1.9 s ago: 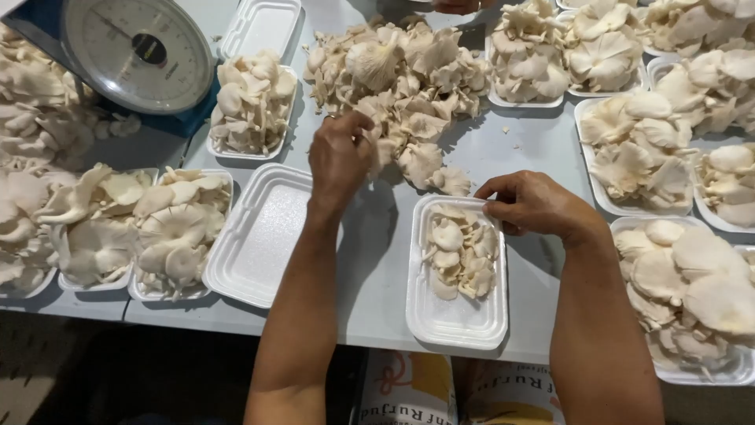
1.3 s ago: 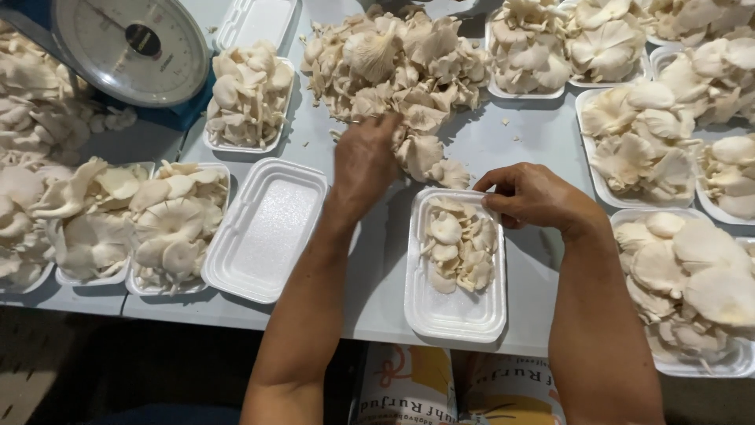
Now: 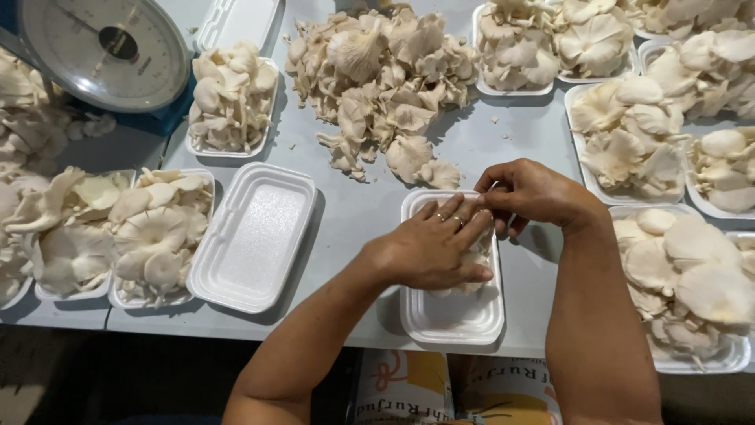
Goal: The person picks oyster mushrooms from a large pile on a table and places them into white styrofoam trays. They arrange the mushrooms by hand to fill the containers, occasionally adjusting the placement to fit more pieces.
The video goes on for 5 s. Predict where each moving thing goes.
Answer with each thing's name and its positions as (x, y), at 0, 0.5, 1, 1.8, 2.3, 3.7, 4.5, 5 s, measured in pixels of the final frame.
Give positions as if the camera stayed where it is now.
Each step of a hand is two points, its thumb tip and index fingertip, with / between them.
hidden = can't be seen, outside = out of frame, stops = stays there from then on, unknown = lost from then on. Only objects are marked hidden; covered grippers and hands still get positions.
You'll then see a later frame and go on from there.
small oyster mushroom piece: hidden hidden (421, 180) (423, 203) (433, 205) (424, 209) (424, 209) hidden
round white oyster mushroom: hidden hidden hidden hidden hidden hidden (384, 159) (455, 214)
left hand: (495, 274)/(488, 214) (353, 156)/(361, 162) (410, 179)/(416, 160) (424, 199)/(420, 192) (431, 207)/(428, 194) (361, 140)/(339, 121) (400, 171)/(399, 157) (463, 231)/(453, 221)

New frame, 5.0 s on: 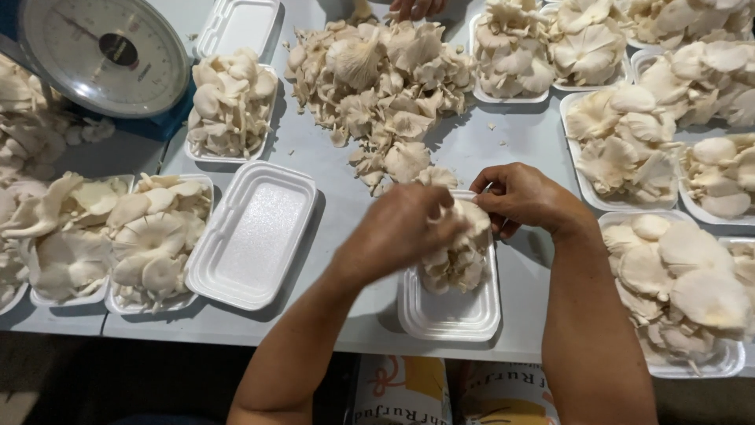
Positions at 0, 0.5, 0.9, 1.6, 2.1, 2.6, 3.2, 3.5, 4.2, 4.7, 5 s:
white foam tray with mushrooms: (449, 266) (445, 267) (442, 269) (436, 268) (443, 270) (446, 271) (448, 270) (443, 269) (454, 284) (445, 257) (446, 257)
round white oyster mushroom: (451, 216) (454, 236) stops
beige oyster mushroom: (406, 162) (406, 162) (406, 162) (406, 162) (410, 159) (407, 221) (424, 221) (424, 215) stops
small oyster mushroom cluster: (439, 177) (439, 177) (439, 177) (439, 177) (439, 177) (439, 177) (439, 177) (439, 177) (426, 156) (427, 250) (443, 259)
left hand: (459, 233)/(450, 224) (459, 242)/(468, 213) (412, 176)/(414, 149) (404, 159)/(388, 162) (411, 176)/(409, 159) (407, 235)/(427, 223) (434, 226)/(442, 218) (409, 170)/(418, 161) (426, 171)/(421, 156) (421, 240)/(418, 236) (440, 269)/(444, 263)
right hand: (477, 202)/(473, 206) (468, 204)/(470, 207) (467, 206)/(468, 208) (474, 214)/(471, 218) (468, 212)/(469, 212) (470, 210)/(469, 211) (473, 207)/(468, 211) (476, 210)/(469, 211) (471, 220)/(471, 222) (481, 198)/(474, 197) (480, 195)/(475, 197)

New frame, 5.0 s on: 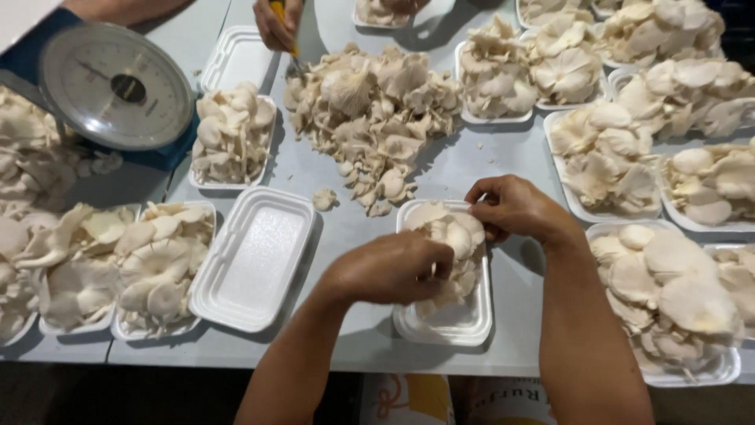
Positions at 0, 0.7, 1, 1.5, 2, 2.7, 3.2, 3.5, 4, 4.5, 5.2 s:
white foam tray with mushrooms: (444, 273) (442, 276) (446, 293) (444, 291) (447, 294) (444, 284) (446, 279) (445, 277) (446, 277) (444, 277) (451, 277)
small oyster mushroom cluster: (436, 274) (423, 283) (423, 283) (423, 283) (423, 283) (423, 283) (423, 283) hidden hidden hidden hidden
small oyster mushroom cap: hidden hidden hidden hidden (391, 184) (390, 191) (396, 193) (412, 224) (436, 275) stops
small oyster mushroom piece: hidden hidden hidden hidden hidden hidden hidden hidden hidden (401, 191) (477, 285)
left hand: (436, 284)/(441, 278) (343, 178)/(349, 173) (361, 156)/(357, 139) (348, 188)/(340, 178) (372, 191)/(365, 171) (372, 179)/(377, 167) (391, 191)/(403, 185) (426, 270)/(424, 270) (425, 289)/(433, 281) (391, 200)/(393, 190) (456, 278)/(493, 259)
right hand: (473, 212)/(468, 213) (472, 216)/(469, 217) (468, 229)/(466, 232) (465, 228)/(466, 231) (464, 229)/(464, 231) (464, 221)/(462, 223) (467, 215)/(462, 218) (460, 209)/(459, 216) (462, 209)/(461, 215) (473, 217)/(471, 220) (475, 214)/(471, 221)

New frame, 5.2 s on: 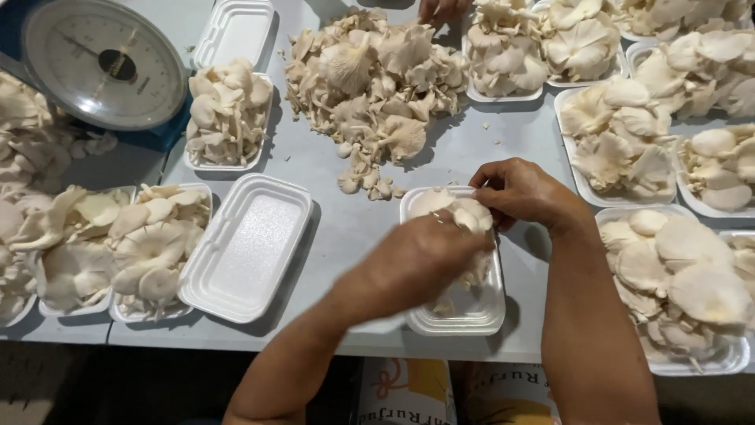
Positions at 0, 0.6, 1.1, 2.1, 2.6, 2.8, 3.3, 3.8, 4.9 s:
small oyster mushroom piece: (478, 269) (472, 286) (468, 298) (468, 298) hidden hidden hidden hidden hidden
handful of small mushrooms: (366, 181) (366, 181) (379, 186) (387, 184) (461, 296) (473, 296) (471, 298) (445, 284) (445, 284)
left hand: (456, 262)/(495, 242) (483, 263)/(502, 263) (370, 165)/(357, 154) (372, 185)/(380, 180) (438, 303)/(468, 287) (441, 293)/(469, 289) (443, 294)/(464, 294) (401, 283)/(400, 272) (465, 296)/(453, 313)

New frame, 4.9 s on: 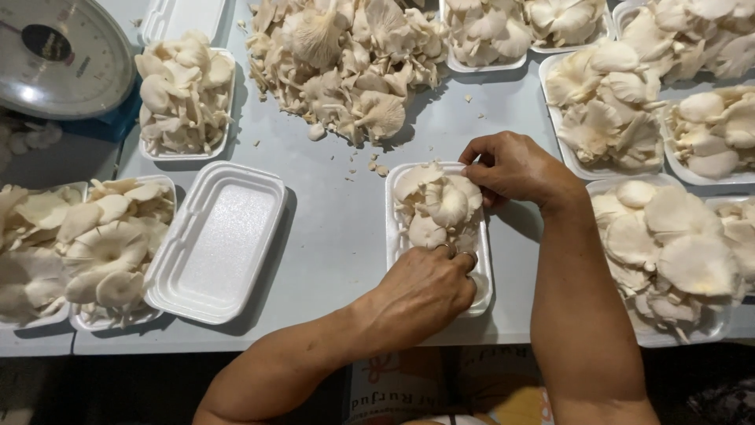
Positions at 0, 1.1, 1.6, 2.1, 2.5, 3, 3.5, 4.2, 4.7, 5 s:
left hand: (453, 280)/(441, 299) (447, 239)/(448, 237) (458, 255)/(469, 252) (495, 291)/(504, 281) (474, 249)/(481, 239) (445, 273)/(468, 274) (516, 291)/(520, 282) (444, 299)/(465, 276) (388, 284)/(391, 285) (394, 298)/(396, 279)

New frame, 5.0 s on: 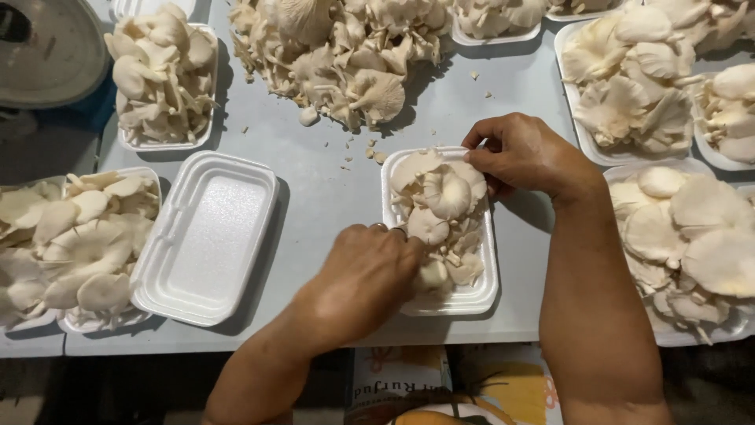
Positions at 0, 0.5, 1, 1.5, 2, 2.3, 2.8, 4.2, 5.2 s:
left hand: (394, 295)/(395, 276) (343, 127)/(334, 103) (324, 129)/(324, 118) (440, 261)/(450, 253) (341, 125)/(349, 108) (337, 112)/(341, 102) (416, 196)/(426, 180) (459, 284)/(464, 272) (386, 285)/(380, 271)

